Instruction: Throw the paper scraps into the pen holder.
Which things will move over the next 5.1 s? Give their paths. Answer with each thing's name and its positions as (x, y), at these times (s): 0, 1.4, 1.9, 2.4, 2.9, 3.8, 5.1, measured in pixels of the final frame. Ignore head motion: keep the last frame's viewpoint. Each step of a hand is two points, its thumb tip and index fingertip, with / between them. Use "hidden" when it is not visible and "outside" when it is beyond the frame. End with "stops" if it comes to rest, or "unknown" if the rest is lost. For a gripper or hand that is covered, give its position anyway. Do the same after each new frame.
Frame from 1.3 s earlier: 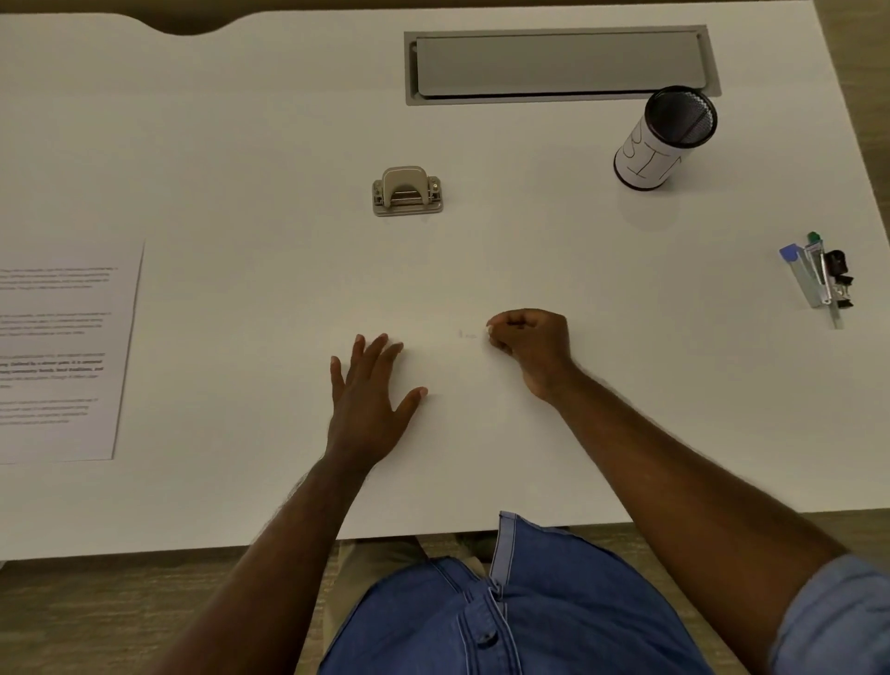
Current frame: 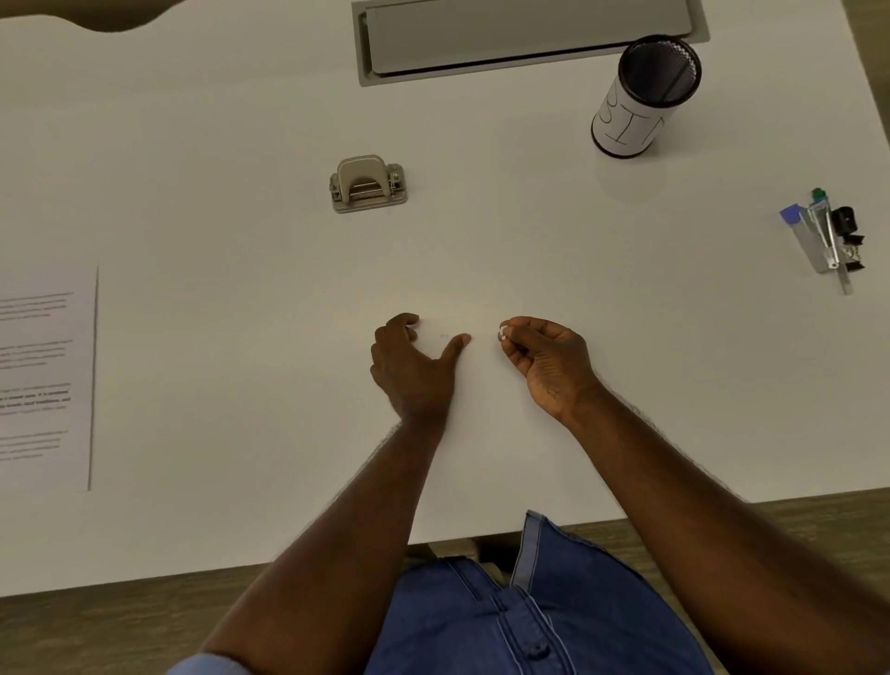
bunch of small white paper scraps: (503, 331) (505, 332) (508, 330) (541, 278) (680, 60) hidden hidden
tiny white paper scraps: hidden (458, 331) (463, 332) (428, 280) (632, 65) outside hidden
left hand: (467, 332)/(420, 319) (458, 333)/(450, 330) (454, 325)/(451, 332) (423, 278)/(426, 288) (633, 57)/(623, 78) (649, 6)/(661, 4) (414, 389)/(367, 316)
right hand: (506, 333)/(509, 324) (508, 333)/(511, 323) (510, 332)/(514, 322) (545, 281)/(551, 270) (682, 71)/(682, 58) (711, 17)/outside (441, 335)/(447, 323)

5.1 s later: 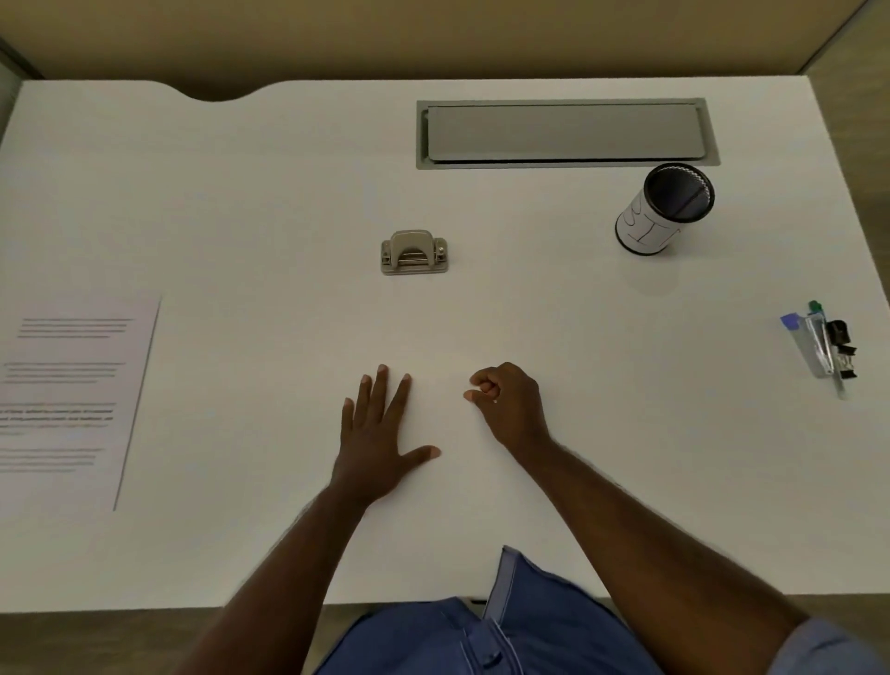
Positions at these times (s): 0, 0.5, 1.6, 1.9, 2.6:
tiny white paper scrap: hidden (402, 375) (375, 369) (334, 387) (659, 221)
left hand: (438, 445)/(403, 372) (400, 397)/(386, 382) (366, 371)/(370, 378) (326, 384)/(327, 387) (665, 219)/(651, 215)
right hand: (468, 396)/(474, 386) (474, 391)/(468, 393) (483, 396)/(474, 394) (482, 411)/(478, 406) (720, 231)/(715, 228)

